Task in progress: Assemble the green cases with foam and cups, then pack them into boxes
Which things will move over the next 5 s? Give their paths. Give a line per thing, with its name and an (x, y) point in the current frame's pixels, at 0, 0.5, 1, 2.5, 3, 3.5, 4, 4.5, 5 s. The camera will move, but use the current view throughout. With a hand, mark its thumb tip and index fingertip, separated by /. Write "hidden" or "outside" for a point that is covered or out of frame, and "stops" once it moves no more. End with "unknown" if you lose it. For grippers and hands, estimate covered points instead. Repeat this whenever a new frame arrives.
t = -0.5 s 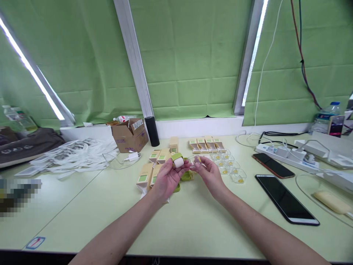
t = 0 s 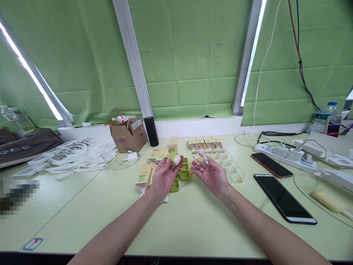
green case lid with white foam: (175, 158) (176, 159) (180, 161) (185, 163) (185, 164) (187, 164) stops
clear plastic cup with yellow sticker: (200, 158) (192, 165) (190, 168) stops
left hand: (171, 159)/(172, 161) (174, 160)/(175, 156) (178, 163)/(179, 155) (182, 166)/(185, 158) (183, 167)/(186, 158) (182, 166)/(184, 155) (186, 172)/(182, 159) (185, 172)/(186, 161) (183, 171)/(185, 160)
right hand: (205, 157)/(202, 158) (193, 172)/(195, 159) (188, 177)/(192, 162) (187, 179)/(192, 163) (187, 178)/(193, 163) (187, 178)/(194, 162) (188, 176)/(196, 158) (189, 174)/(193, 158) (189, 172)/(193, 158)

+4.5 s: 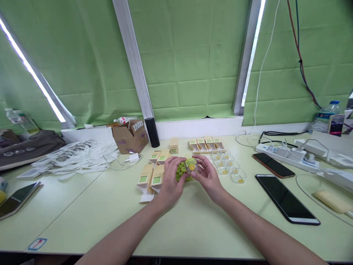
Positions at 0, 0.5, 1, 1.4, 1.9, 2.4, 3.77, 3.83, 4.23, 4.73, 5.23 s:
green case lid with white foam: (190, 163) (190, 164) (191, 163) (194, 158) (203, 157) (189, 161) (198, 184) stops
clear plastic cup with yellow sticker: (192, 167) (190, 167) (192, 167) (195, 161) (205, 161) (190, 166) (198, 192) stops
left hand: (186, 172)/(187, 161) (184, 171)/(186, 160) (185, 171)/(187, 161) (185, 172)/(184, 161) (181, 170)/(184, 175) (184, 167)/(183, 160) (199, 193)/(200, 174) (196, 185)/(196, 173) (189, 158)/(189, 162) (192, 160)/(196, 161) (190, 150)/(195, 148)
right hand: (190, 174)/(194, 158) (190, 172)/(193, 159) (187, 176)/(192, 157) (201, 160)/(198, 157) (207, 157)/(203, 161) (193, 168)/(198, 156) (212, 159)/(214, 149) stops

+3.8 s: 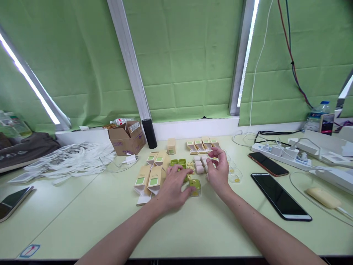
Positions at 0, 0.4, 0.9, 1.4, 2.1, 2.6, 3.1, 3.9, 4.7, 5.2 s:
small tan box with green label: (191, 146) (191, 146) (190, 145) (187, 144) (188, 136) (203, 149) (186, 169) (186, 173) (183, 161) (183, 165)
left hand: (192, 186)/(193, 174) (185, 159)/(186, 163) (189, 161)/(193, 162) (188, 151)/(192, 149) (179, 168)/(192, 156) (179, 175)/(190, 170) (177, 172)/(178, 158) (174, 172)/(180, 165) (177, 165)/(172, 153) (177, 165)/(176, 157)
right hand: (208, 159)/(211, 150) (209, 158)/(212, 149) (209, 159)/(211, 149) (208, 159)/(211, 150) (203, 151)/(203, 149) (204, 152)/(201, 150) (196, 171)/(188, 160) (196, 174)/(189, 164) (189, 170)/(192, 156) (190, 168)/(186, 162)

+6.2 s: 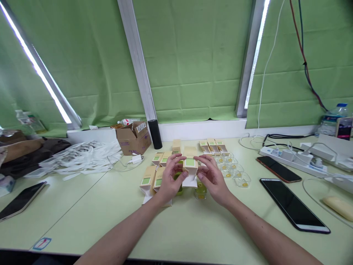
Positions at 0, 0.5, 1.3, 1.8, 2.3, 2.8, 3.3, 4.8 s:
left hand: (187, 172)/(186, 160) (188, 170)/(186, 160) (189, 171)/(188, 162) (191, 181)/(189, 157) (190, 174)/(186, 157) (187, 171)/(184, 159) (187, 170)/(183, 160) (190, 170)/(186, 162)

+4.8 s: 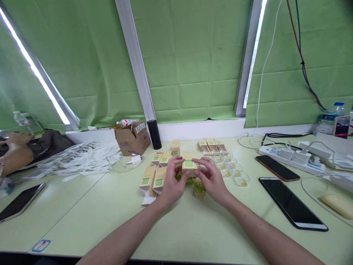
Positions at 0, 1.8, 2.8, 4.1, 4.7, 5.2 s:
green case lid with white foam: (199, 188) (199, 188) (209, 171) (212, 161) (204, 166) (205, 168)
clear plastic cup with yellow sticker: (200, 195) (199, 195) (209, 176) (210, 167) (202, 172) (204, 175)
small tan box with green label: (189, 163) (179, 160) (190, 172) (199, 186) (200, 189) (200, 190)
left hand: (189, 170)/(185, 162) (178, 162)/(175, 156) (187, 176)/(185, 162) (193, 180)/(200, 178) (194, 179)/(197, 168) (190, 183)/(195, 164)
right hand: (195, 170)/(192, 161) (197, 183)/(195, 180) (210, 168)/(209, 166) (216, 162)/(215, 157) (208, 170)/(206, 161) (206, 170)/(207, 164)

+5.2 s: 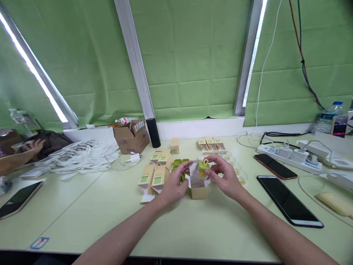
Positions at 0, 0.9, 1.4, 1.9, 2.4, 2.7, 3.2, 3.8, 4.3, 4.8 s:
green case lid with white foam: (203, 166) (197, 181) (196, 183) (196, 184) (197, 185) (198, 185) (198, 185) (198, 185) hidden hidden
left hand: (188, 181)/(194, 162) (187, 184)/(192, 162) (187, 184)/(192, 161) (187, 184)/(193, 162) (187, 184)/(193, 162) (188, 183)/(193, 162) (192, 179)/(194, 162) (195, 180)/(193, 163) (195, 180)/(191, 165) (192, 180)/(194, 179)
right hand: (204, 169)/(205, 163) (199, 185)/(196, 182) (200, 180)/(198, 183) (198, 181)/(198, 185) (198, 182)/(197, 187) (202, 172)/(198, 174) (204, 173)/(203, 165) (203, 176)/(202, 166) (199, 179)/(200, 167) (200, 180)/(199, 169)

